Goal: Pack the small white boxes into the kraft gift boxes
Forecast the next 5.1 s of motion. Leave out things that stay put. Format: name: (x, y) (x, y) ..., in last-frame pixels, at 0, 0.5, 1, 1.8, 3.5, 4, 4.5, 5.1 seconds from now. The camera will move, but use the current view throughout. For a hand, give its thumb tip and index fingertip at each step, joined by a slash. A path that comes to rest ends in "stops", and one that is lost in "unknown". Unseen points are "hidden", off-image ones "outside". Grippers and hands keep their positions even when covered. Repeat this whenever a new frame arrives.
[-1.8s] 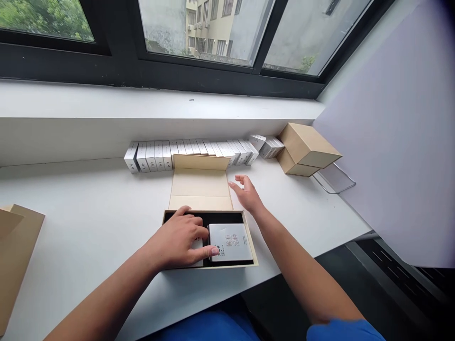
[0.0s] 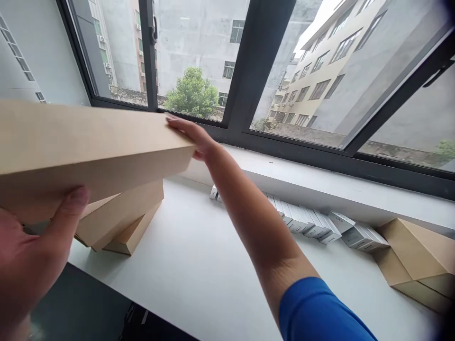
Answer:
kraft gift box: (89, 152) (108, 180) (153, 155) stops
kraft gift box: (421, 252) (421, 252) (421, 252) (421, 252) (445, 259) (370, 272) (308, 283) (302, 281)
pair of small white boxes: (215, 193) (215, 193) (215, 193) (219, 186) (232, 217) (214, 208) (216, 213) (211, 208)
right hand: (179, 109)/(168, 127) (145, 154)/(164, 134) (244, 196)/(244, 187) (443, 314)/outside (403, 265)/outside unknown

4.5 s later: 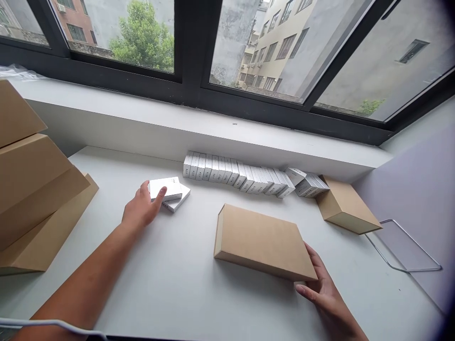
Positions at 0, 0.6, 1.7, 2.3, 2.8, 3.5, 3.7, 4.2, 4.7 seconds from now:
kraft gift box: (262, 242) (258, 239) (238, 243) (254, 251) (234, 249) (228, 244) stops
pair of small white boxes: (168, 191) (161, 187) (151, 186) (151, 186) (154, 186) (151, 183) (150, 183) (154, 183) (158, 186)
pair of small white boxes: (191, 165) (191, 165) (191, 165) (191, 165) (191, 165) (180, 160) (173, 163) (219, 251) (225, 257)
left hand: (166, 190)/(151, 181) (167, 200)/(151, 173) (195, 246)/(217, 219) (191, 219)/(191, 195) (154, 196)/(152, 178) (154, 194)/(150, 178) (154, 194)/(150, 178) (156, 193)/(150, 178) (163, 194)/(153, 178)
right hand: (295, 279)/(298, 242) (275, 272)/(292, 246) (275, 218)/(274, 229) (297, 236)/(293, 226) (271, 192)/(275, 204) (172, 167)/(187, 151) (171, 173)/(178, 162) (236, 255)/(231, 242) (222, 296)/(234, 257)

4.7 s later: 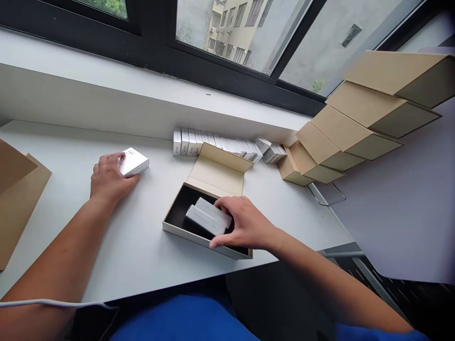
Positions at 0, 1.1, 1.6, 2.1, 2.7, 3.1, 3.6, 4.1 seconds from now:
kraft gift box: (210, 207) (210, 207) (210, 207) (210, 207) (210, 207) (216, 211) stops
pair of small white boxes: (132, 163) (134, 162) (137, 163) (137, 163) (139, 164) (138, 164) (143, 171) (193, 195)
pair of small white boxes: (209, 218) (214, 205) (220, 221) (209, 220) (210, 230) (236, 235) (236, 229) (236, 229)
left hand: (139, 171)/(124, 155) (141, 174)/(125, 155) (143, 175)/(128, 156) (143, 176)/(129, 156) (145, 177)/(131, 156) (145, 177)/(132, 157) (148, 185)/(133, 167) (178, 216)/(193, 179)
right hand: (210, 244)/(218, 215) (223, 219)/(219, 199) (235, 199)/(228, 186) (210, 216)/(180, 206) (187, 227)/(195, 232) (192, 229)/(209, 232) (265, 187)/(257, 197) (257, 188)/(251, 198)

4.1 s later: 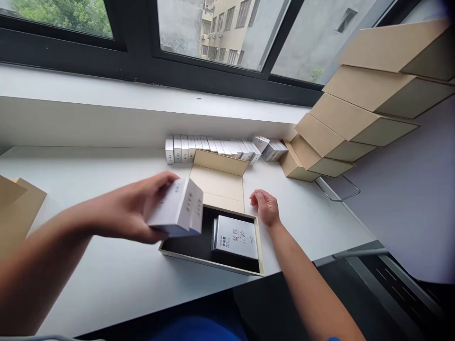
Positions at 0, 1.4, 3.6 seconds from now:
kraft gift box: hidden (407, 153) (423, 155)
left hand: (164, 232)/(181, 190) (114, 219)/(137, 191) (173, 225)/(174, 201)
right hand: (255, 190)/(252, 201) (334, 319)/(277, 221) (431, 152)/outside

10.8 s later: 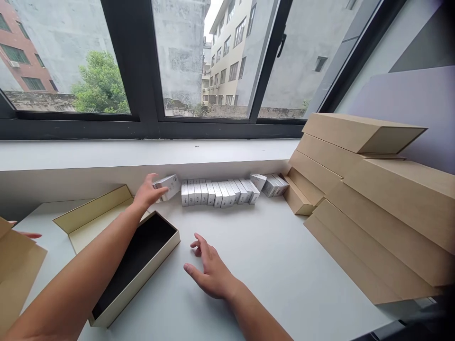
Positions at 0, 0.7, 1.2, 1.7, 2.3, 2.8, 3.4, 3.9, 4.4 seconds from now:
pair of small white boxes: (167, 187) (139, 240) (140, 254) (136, 252) (117, 256) (130, 267) (101, 291) (72, 315) (72, 315)
pair of small white boxes: (188, 192) (188, 192) (188, 192) (188, 192) (188, 192) (188, 192) (188, 192) (187, 190) (174, 208)
left hand: (168, 188)/(156, 176) (129, 230)/(137, 227) (130, 278)/(145, 244) (129, 277)/(135, 238) (127, 257)/(113, 240) (149, 259)/(143, 265) unknown
right hand: (187, 267)/(192, 235) (186, 268)/(187, 245) (186, 271)/(186, 251) (186, 272)/(185, 254) (185, 275)/(185, 256) (185, 277)/(184, 257) (195, 245)/(194, 238) (180, 199)/(187, 191) (185, 217)/(174, 205)

